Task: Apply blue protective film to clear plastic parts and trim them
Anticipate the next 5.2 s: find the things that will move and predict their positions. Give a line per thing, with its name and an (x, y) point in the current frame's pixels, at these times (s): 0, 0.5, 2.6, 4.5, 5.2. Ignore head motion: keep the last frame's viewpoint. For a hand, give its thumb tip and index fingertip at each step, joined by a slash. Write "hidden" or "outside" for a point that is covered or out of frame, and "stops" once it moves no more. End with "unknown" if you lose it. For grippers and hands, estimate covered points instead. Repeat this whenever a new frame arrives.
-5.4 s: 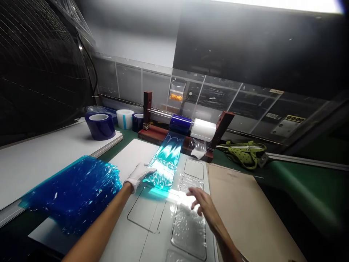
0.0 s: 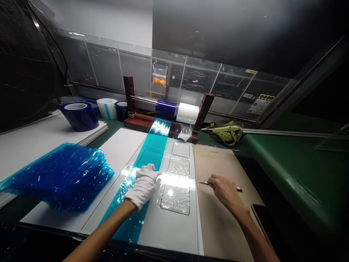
slim metal craft knife: (219, 186) (200, 217) (167, 208) (140, 201) (152, 204)
clear rectangular plastic part: (176, 195) (176, 195) (176, 195) (114, 236) (34, 158)
left hand: (161, 175)/(158, 171) (163, 212)/(161, 197) (118, 195)/(122, 194) (85, 242)/outside outside
right hand: (210, 182)/(209, 188) (203, 216)/(200, 218) (165, 205)/(162, 208) (138, 195)/(134, 202) (151, 205)/(150, 207)

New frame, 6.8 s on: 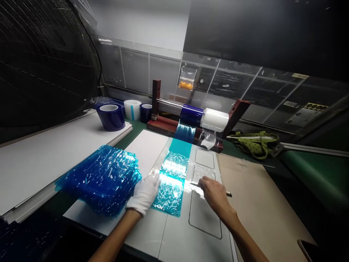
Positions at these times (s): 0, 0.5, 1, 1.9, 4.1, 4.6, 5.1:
slim metal craft knife: (210, 189) (196, 204) (206, 243) (234, 248) (292, 252) stops
clear rectangular plastic part: (169, 195) (170, 197) (176, 238) (106, 174) hidden hidden hidden
left hand: (160, 180)/(158, 177) (176, 221)/(164, 183) outside/(171, 222) unknown
right hand: (205, 184)/(202, 191) (197, 202)/(193, 202) (187, 241)/(194, 247) (229, 239)/(215, 228) outside outside unknown

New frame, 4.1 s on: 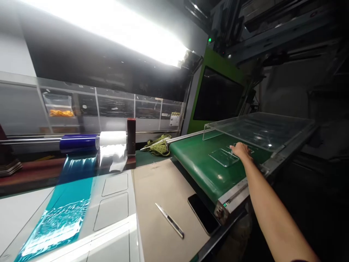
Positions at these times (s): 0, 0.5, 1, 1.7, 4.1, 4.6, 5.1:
clear rectangular plastic part: (224, 156) (178, 158) hidden hidden hidden hidden outside
clear rectangular plastic part: (252, 150) (212, 139) hidden hidden hidden outside outside
curved clear plastic sprue: hidden (191, 145) hidden hidden hidden outside outside
right hand: (229, 145)/(233, 143) (192, 138)/(190, 143) unknown

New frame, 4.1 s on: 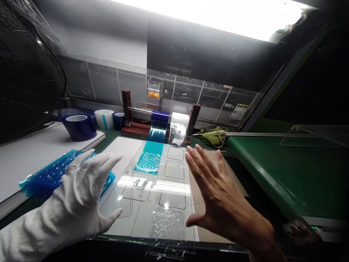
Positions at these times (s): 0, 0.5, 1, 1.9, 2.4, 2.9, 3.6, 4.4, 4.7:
slim metal craft knife: (214, 193) (214, 193) (214, 193) (214, 193) (209, 188) (179, 244) (190, 255) (219, 206) (219, 206)
clear rectangular plastic part: (117, 195) (127, 207) (133, 207) (154, 197) (163, 209) (167, 242) (178, 244) (169, 228) (165, 213)
clear rectangular plastic part: (174, 196) (173, 204) (192, 201) (198, 167) stops
curved clear plastic sprue: (145, 185) (153, 192) (161, 201) (187, 161) stops
right hand: (185, 221)/(187, 155) (179, 233)/(180, 169) (195, 216)/(191, 169) (196, 173)/(205, 157) (207, 190)/(204, 193) outside outside (172, 255)/(176, 196) (168, 242)/(172, 189)

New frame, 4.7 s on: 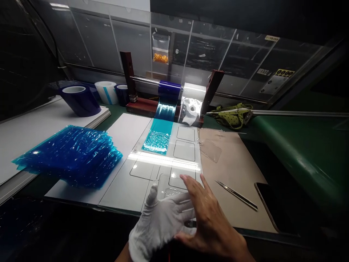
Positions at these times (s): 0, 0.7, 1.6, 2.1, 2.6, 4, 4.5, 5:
slim metal craft knife: (238, 196) (238, 196) (238, 196) (238, 196) (238, 196) (238, 196) (238, 196) (225, 188)
clear rectangular plastic part: (176, 204) (182, 172) (184, 176) stops
clear rectangular plastic part: (210, 151) (210, 151) (209, 163) (191, 206) (184, 204) hidden hidden (171, 213)
curved clear plastic sprue: (200, 144) (200, 144) (209, 160) (206, 201) (193, 206) hidden hidden hidden
left hand: (152, 182)/(194, 190) (107, 191)/(149, 185) (188, 214)/(166, 168) (186, 225)/(184, 175) (173, 222)/(178, 185) unknown
right hand: (179, 229)/(184, 177) (185, 184)/(187, 154) (221, 161)/(217, 160) (222, 200)/(207, 194) (196, 205)/(195, 215) unknown

